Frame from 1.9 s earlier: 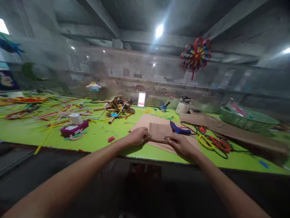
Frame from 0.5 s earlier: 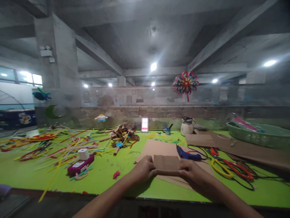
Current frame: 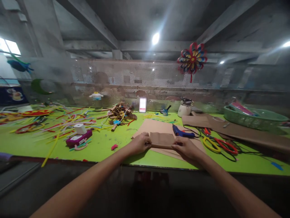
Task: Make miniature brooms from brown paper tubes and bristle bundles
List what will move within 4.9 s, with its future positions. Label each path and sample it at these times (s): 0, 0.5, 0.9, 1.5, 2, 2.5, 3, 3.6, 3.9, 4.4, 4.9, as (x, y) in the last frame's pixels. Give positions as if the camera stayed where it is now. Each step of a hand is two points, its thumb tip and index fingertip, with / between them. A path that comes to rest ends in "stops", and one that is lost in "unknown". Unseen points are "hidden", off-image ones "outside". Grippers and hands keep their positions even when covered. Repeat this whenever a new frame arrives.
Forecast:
left hand: (152, 145)/(151, 147) (153, 144)/(152, 146) (153, 144)/(151, 147) (154, 141)/(154, 142) (155, 141)/(152, 145) (153, 140)/(153, 141) (152, 142)/(149, 146) (154, 142)/(151, 144) (154, 139)/(151, 142) (152, 139)/(150, 141) (151, 138)/(151, 142)

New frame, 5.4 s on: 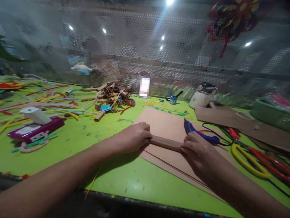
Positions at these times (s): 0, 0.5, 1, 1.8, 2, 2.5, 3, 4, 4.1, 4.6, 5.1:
brown paper-wrapped bristle broom: (163, 144) (163, 142) (163, 143) (149, 149) (149, 151) (148, 169) (149, 181) (168, 169) (168, 159) (164, 147) (150, 124)
left hand: (150, 140)/(149, 144) (153, 141)/(152, 141) (151, 141)/(150, 144) (156, 149)/(156, 155) (157, 152)/(155, 159) (158, 178)/(152, 179) (160, 203)/(154, 182) (173, 164)/(174, 159) (173, 156)/(175, 152) (166, 139)/(166, 140) (155, 119)/(153, 122)
right hand: (182, 148)/(183, 156) (183, 147)/(184, 153) (179, 150)/(182, 154) (168, 172)/(164, 172) (169, 180)/(160, 175) outside outside outside (176, 214)/(168, 214) (171, 189)/(164, 198) (202, 141)/(198, 137)

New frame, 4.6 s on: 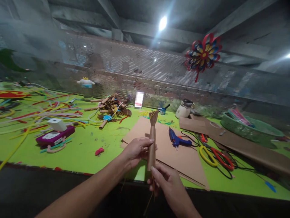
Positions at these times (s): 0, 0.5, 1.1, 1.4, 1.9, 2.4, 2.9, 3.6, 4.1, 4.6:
brown paper-wrapped bristle broom: (152, 145) (145, 132) (144, 135) (146, 136) (146, 134) stops
blue hot glue gun: (177, 140) (175, 138) (177, 129) (174, 128) (173, 129) (173, 130) (174, 130) (175, 130) (177, 129) (176, 133)
left hand: (154, 141)/(154, 142) (148, 128)/(147, 130) (147, 131)/(146, 132) (149, 132)/(148, 134) (149, 131)/(149, 133) (150, 132)/(151, 133) stops
right hand: (155, 167)/(152, 175) (181, 144)/(179, 141) (177, 133)/(171, 134) (173, 129)/(167, 132) (174, 130)/(168, 134) (174, 131)/(170, 137) (175, 132)/(173, 141) (175, 132)/(171, 138) (178, 132)/(172, 133) (178, 136)/(173, 144)

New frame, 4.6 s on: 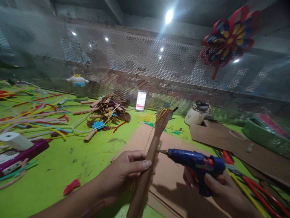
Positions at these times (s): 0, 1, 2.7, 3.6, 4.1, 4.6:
brown paper-wrapped bristle broom: (148, 168) (147, 167) (145, 164) (147, 163) stops
blue hot glue gun: (198, 164) (196, 168) hidden hidden (190, 199) (191, 189)
left hand: (152, 165)/(156, 165) (152, 161)/(155, 160) (151, 158)/(152, 158) (152, 158)/(151, 160) (150, 153)/(148, 155) (151, 155)/(149, 157)

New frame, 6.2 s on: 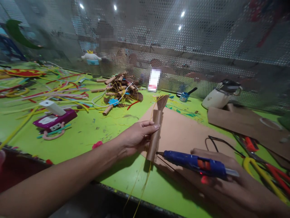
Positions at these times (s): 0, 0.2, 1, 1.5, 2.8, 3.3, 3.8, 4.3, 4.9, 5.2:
brown paper-wrapped bristle broom: (155, 131) (155, 131) (155, 130) (155, 130) (157, 135) (159, 137) stops
blue hot glue gun: (198, 164) (198, 163) (201, 161) (200, 161) (203, 154) (204, 145) (204, 151) (208, 138) (207, 150) (207, 147)
left hand: (161, 128)/(159, 129) (161, 127)/(158, 128) (160, 125)/(158, 128) (160, 125)/(158, 128) (164, 129)/(162, 131) (165, 131)/(164, 133) stops

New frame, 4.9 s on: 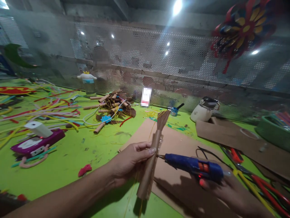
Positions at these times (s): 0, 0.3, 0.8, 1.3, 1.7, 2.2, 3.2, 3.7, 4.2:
brown paper-wrapped bristle broom: (151, 157) (152, 157) (149, 150) (148, 145) (150, 154) (152, 172) (155, 166) stops
blue hot glue gun: (197, 167) (197, 163) (189, 149) (192, 154) stops
left hand: (156, 151)/(158, 150) (157, 151)/(158, 150) (154, 148)/(150, 146) (153, 149)/(150, 147) (155, 159)/(156, 163) (146, 186)/(151, 182) (153, 168)/(153, 169) (150, 172)/(150, 176) (150, 168)/(151, 169)
right hand: (199, 177)/(195, 169) (199, 175)/(195, 170) (197, 155)/(191, 145) (153, 169)/(156, 167) (162, 169)/(164, 172) (167, 181)/(168, 187) (168, 174)/(168, 175) (170, 173)/(169, 178) (171, 175)/(167, 176)

